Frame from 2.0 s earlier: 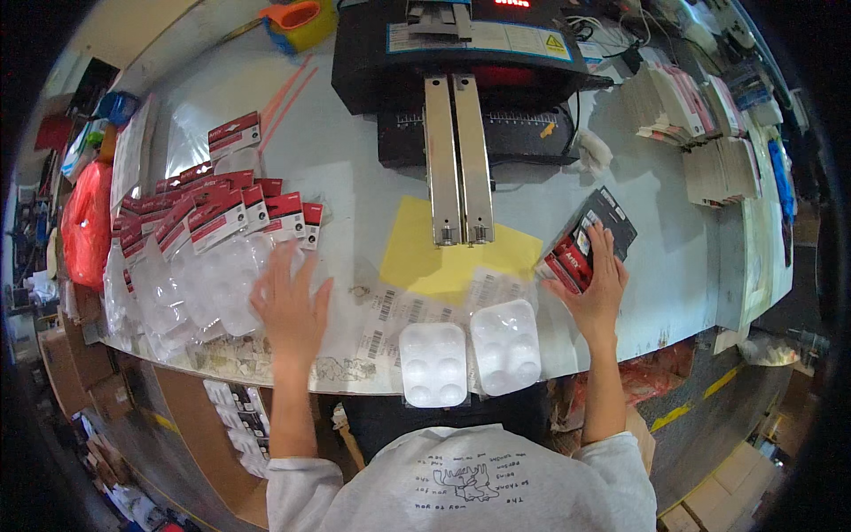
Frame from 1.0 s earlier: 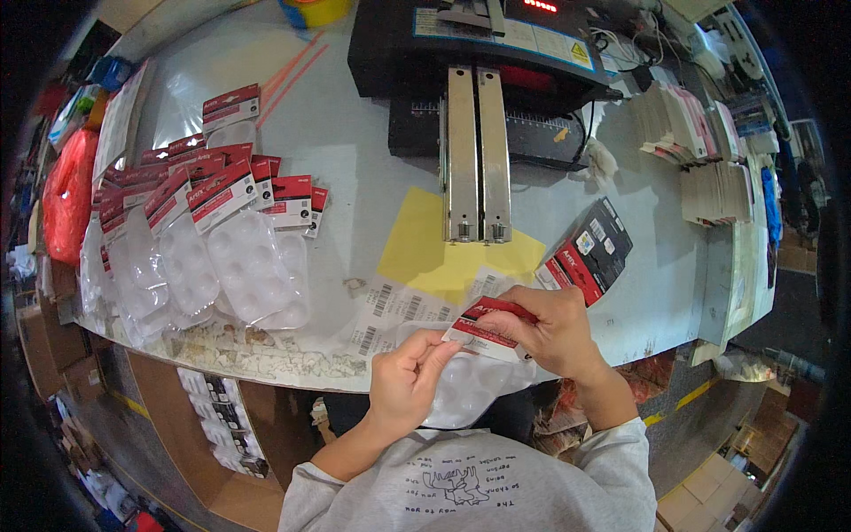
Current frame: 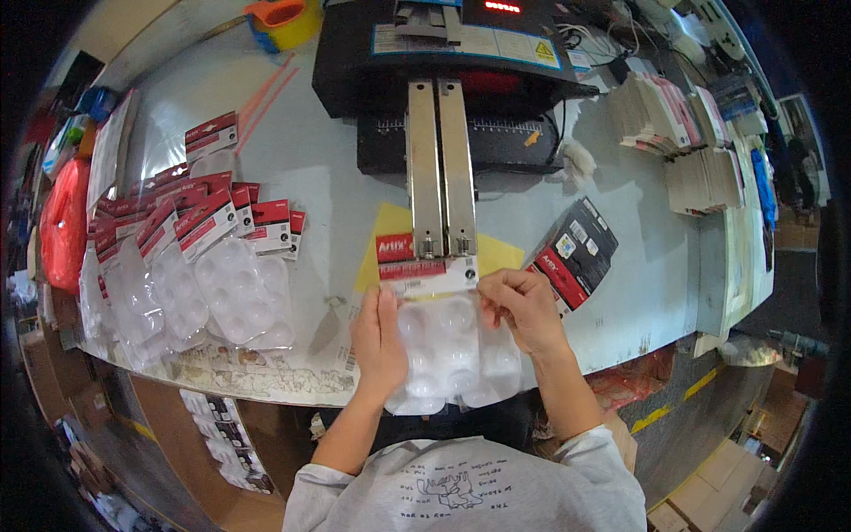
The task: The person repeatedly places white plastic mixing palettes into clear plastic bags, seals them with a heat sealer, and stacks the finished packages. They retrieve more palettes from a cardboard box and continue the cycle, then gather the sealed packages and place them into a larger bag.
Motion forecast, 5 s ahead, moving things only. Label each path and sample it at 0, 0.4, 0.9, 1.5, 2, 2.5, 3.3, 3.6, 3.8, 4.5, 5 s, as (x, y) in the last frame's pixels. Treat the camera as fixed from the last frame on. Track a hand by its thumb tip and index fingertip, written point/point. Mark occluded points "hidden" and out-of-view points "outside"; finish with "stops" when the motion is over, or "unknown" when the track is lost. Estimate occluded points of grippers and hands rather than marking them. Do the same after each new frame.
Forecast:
bagged white palette: (436, 348) (431, 328) (321, 310) (321, 310) (321, 310) (321, 310) (321, 310) (321, 310) (321, 310) hidden hidden
bagged white palette: (419, 403) (419, 403) (415, 378) (433, 396) (446, 404) (435, 387) (435, 319) (414, 332) (313, 314) stops
bagged white palette: (500, 359) (500, 359) (500, 359) (500, 359) (500, 359) (500, 359) (500, 359) (500, 359) (500, 359) (451, 381) (450, 386)
red header card: (425, 263) (421, 237) (325, 235) (325, 235) (325, 235) (325, 235) (325, 235) (325, 235) (325, 235) hidden hidden
red header card: hidden hidden (550, 274) (467, 337) (471, 331) (439, 309) (427, 234) (400, 240) (311, 239) stops
red header card: hidden hidden hidden hidden hidden hidden hidden hidden (554, 282) (559, 328) (488, 338)
left hand: (383, 287)/(394, 296) (384, 270)/(394, 280) (387, 345)/(371, 338) (426, 360)/(434, 355) (426, 353)/(425, 356) (390, 335)/(397, 340) (386, 259)/(392, 279) (359, 263)/(365, 277) (292, 282)/(265, 275) (419, 328)/(416, 327) (431, 339)/(429, 338)
right hand: (485, 283)/(475, 294) (502, 253)/(499, 258) (526, 293)/(574, 243) (457, 341)/(463, 309) (470, 322)/(484, 298) (489, 337)/(483, 349) (482, 257)/(472, 274) (508, 257)/(512, 245) (527, 297)/(584, 232) (525, 323)/(540, 270) (485, 330)/(492, 284)

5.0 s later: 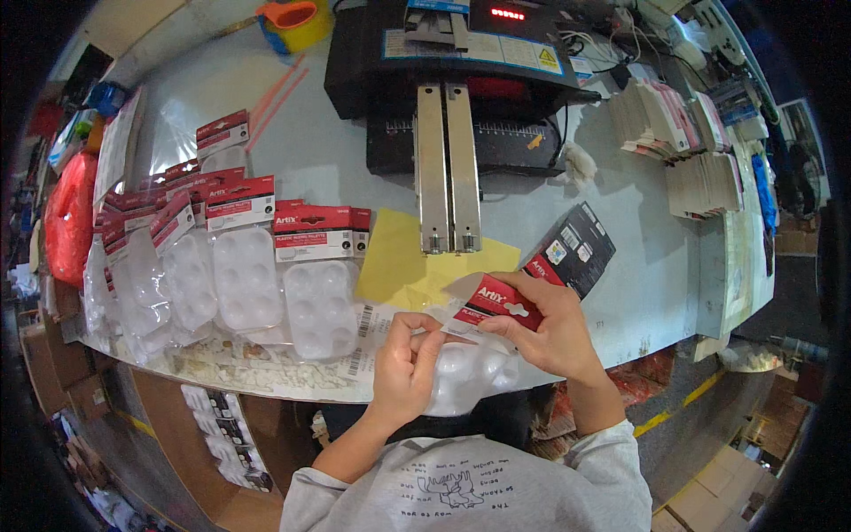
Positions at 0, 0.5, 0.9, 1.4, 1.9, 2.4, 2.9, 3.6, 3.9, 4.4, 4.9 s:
bagged white palette: (455, 374) (459, 378) (441, 365) (443, 344) (441, 316) (300, 294) stops
bagged white palette: hidden hidden hidden hidden (443, 368) (443, 368) (432, 378) (453, 396) (454, 391) (444, 401) (468, 392)
red header card: (495, 309) (489, 311) (455, 289) (439, 261) (435, 231) (289, 210) stops
red header card: hidden hidden hidden hidden hidden (540, 275) (542, 273) (545, 274) (551, 299) (476, 336) (479, 336)
left hand: (435, 335)/(433, 334) (443, 336)/(440, 338) (398, 319)/(401, 318) (389, 291)/(403, 296) (390, 257)/(393, 277) (394, 314)/(371, 294) (392, 318)/(398, 315) (422, 332)/(432, 328) (434, 345)/(440, 328) (437, 351)/(435, 358) (438, 346)/(437, 348)
right hand: (488, 325)/(496, 281) (480, 328)/(487, 305) (491, 320)/(490, 317) (484, 290)/(479, 302) (483, 253)/(475, 262) (514, 295)/(569, 245) (515, 293)/(573, 241) (523, 289)/(580, 248) (521, 321)/(554, 272) (471, 338)/(478, 314) (470, 341)/(479, 318)

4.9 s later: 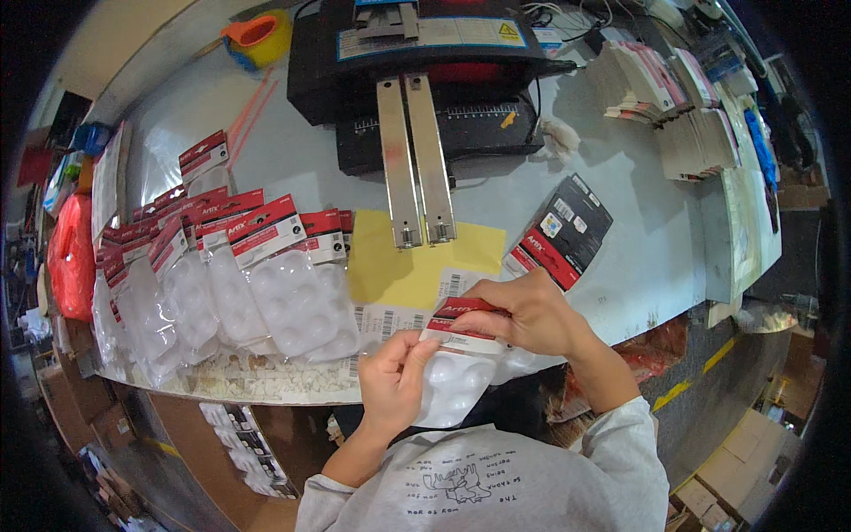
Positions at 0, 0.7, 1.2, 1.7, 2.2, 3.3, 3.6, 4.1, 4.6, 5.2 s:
bagged white palette: (449, 387) (427, 375) (426, 311) (284, 311) (307, 293) stops
bagged white palette: (521, 363) (521, 363) (521, 363) (521, 363) (521, 363) (456, 385) (450, 372) (435, 363) (429, 309) (273, 312)
red header card: (468, 326) (425, 297) (411, 230) (285, 245) (288, 219) stops
red header card: hidden hidden hidden (536, 254) (547, 257) (479, 326) (467, 311) (425, 288) (414, 226) (250, 234)
left hand: (431, 340)/(431, 341) (378, 327)/(391, 329) (369, 255)/(381, 270) (299, 295)/(264, 283) (449, 319)/(436, 308) (444, 346)/(446, 343) (419, 334)/(421, 334) (384, 312)/(394, 325) (376, 251)/(384, 273) (300, 294)/(234, 260)
right hand: (460, 331)/(468, 307) (482, 328)/(475, 339) (468, 246)/(461, 258) (515, 271)/(570, 214) (523, 276)/(552, 242) (471, 337)/(480, 316) (482, 297)/(495, 283) (480, 304)/(480, 324) (470, 242)/(462, 256) (437, 285)/(451, 271)

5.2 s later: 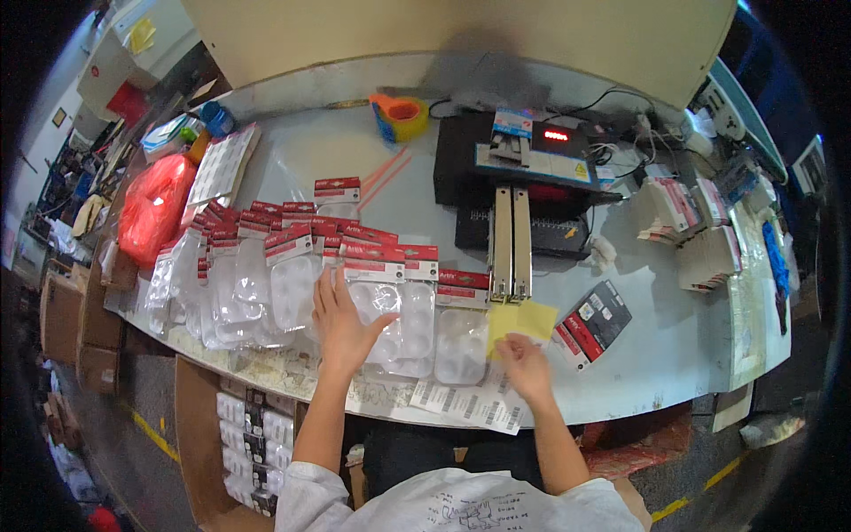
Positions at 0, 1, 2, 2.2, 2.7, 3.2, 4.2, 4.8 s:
bagged white palette: (378, 321) (302, 286) hidden hidden hidden hidden hidden hidden
red header card: (372, 261) (308, 241) hidden hidden hidden hidden hidden hidden
left hand: (396, 318)/(350, 275) (317, 296)/(315, 266) (580, 509)/(615, 494) (598, 503)/(616, 500) (598, 498)/(619, 499) stops
right hand: (497, 342)/(506, 338) (317, 324)/(357, 287) (516, 517)/(522, 521) (516, 491)/(525, 494) (515, 479)/(523, 482) (518, 478)/(525, 482) (510, 477)/(517, 479) (513, 492)/(524, 501)

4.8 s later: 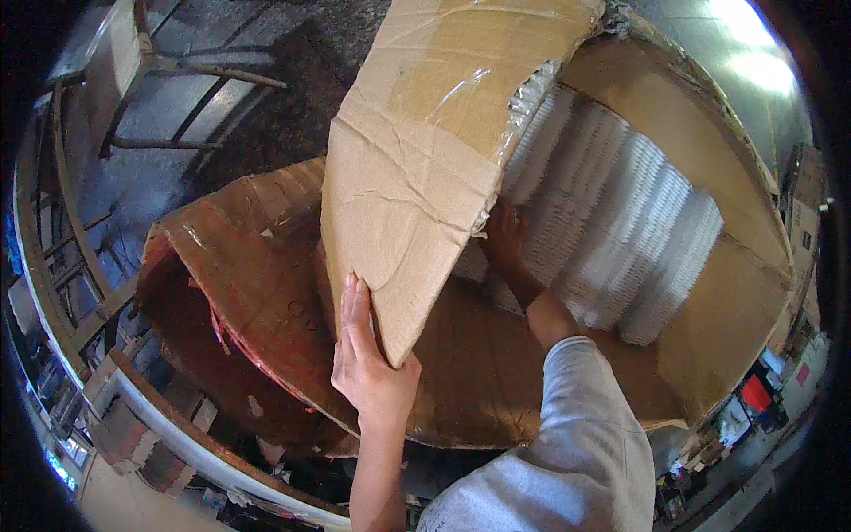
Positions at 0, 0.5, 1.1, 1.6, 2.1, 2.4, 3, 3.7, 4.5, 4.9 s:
stack of bagged palettes: hidden hidden hidden hidden (543, 211) (475, 514) outside outside outside outside
large cardboard box with flap: (545, 226) (548, 229) (549, 225) (532, 227) (531, 275) (534, 369) hidden hidden hidden hidden
left hand: (384, 337)/(356, 284) (383, 338)/(357, 283) (388, 339)/(358, 286) (395, 340)/(360, 283) (415, 303)/(375, 263) (371, 487)/(352, 446) (395, 516)/(386, 486) (386, 512)/(375, 488) outside/(370, 520) outside
right hand: (484, 233)/(492, 209) (492, 204)/(496, 180) (485, 220)/(491, 178) (486, 203)/(488, 182) (558, 227)/(571, 173) (586, 448)/(559, 368) outside outside/(334, 521) outside/(341, 525) (383, 523)/(339, 519)

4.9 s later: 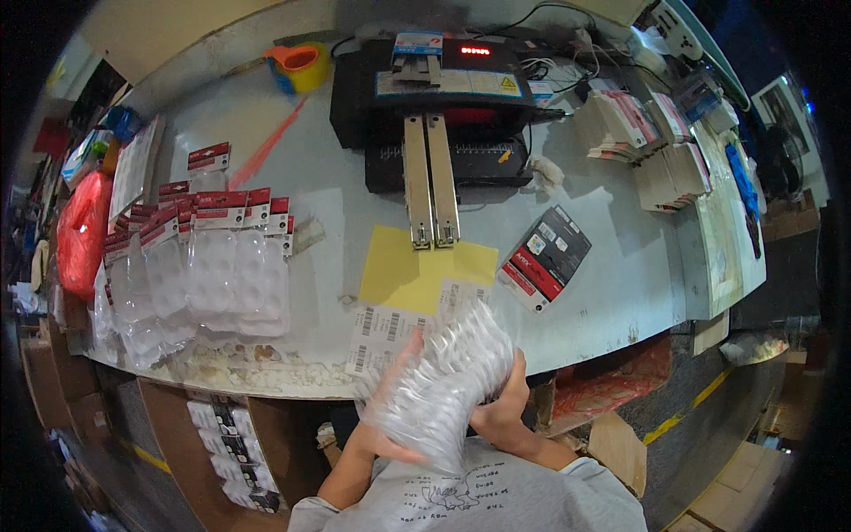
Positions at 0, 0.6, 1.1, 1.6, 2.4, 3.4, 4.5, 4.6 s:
red header card: hidden hidden hidden (549, 251) (552, 250) (468, 310) (423, 282) (420, 257)
bagged white palette: hidden (407, 366) (404, 375) (409, 375) (415, 379) (443, 384) (430, 366) (426, 337)
stack of bagged palettes: (441, 379) (447, 344) (464, 325) stops
left hand: (426, 454)/(415, 349) (407, 358)/(370, 320) (396, 357)/(366, 323) (373, 328)/(359, 305) (388, 331)/(379, 333) (435, 337)/(442, 339) (386, 303)/(391, 317) (385, 278)/(392, 292)
right hand: (457, 392)/(495, 341) (495, 358)/(508, 313) (513, 322)/(547, 275) (551, 238)/(579, 205) (565, 245)/(575, 233) (458, 309)/(473, 295) (472, 303)/(466, 320) (466, 276)/(461, 292)

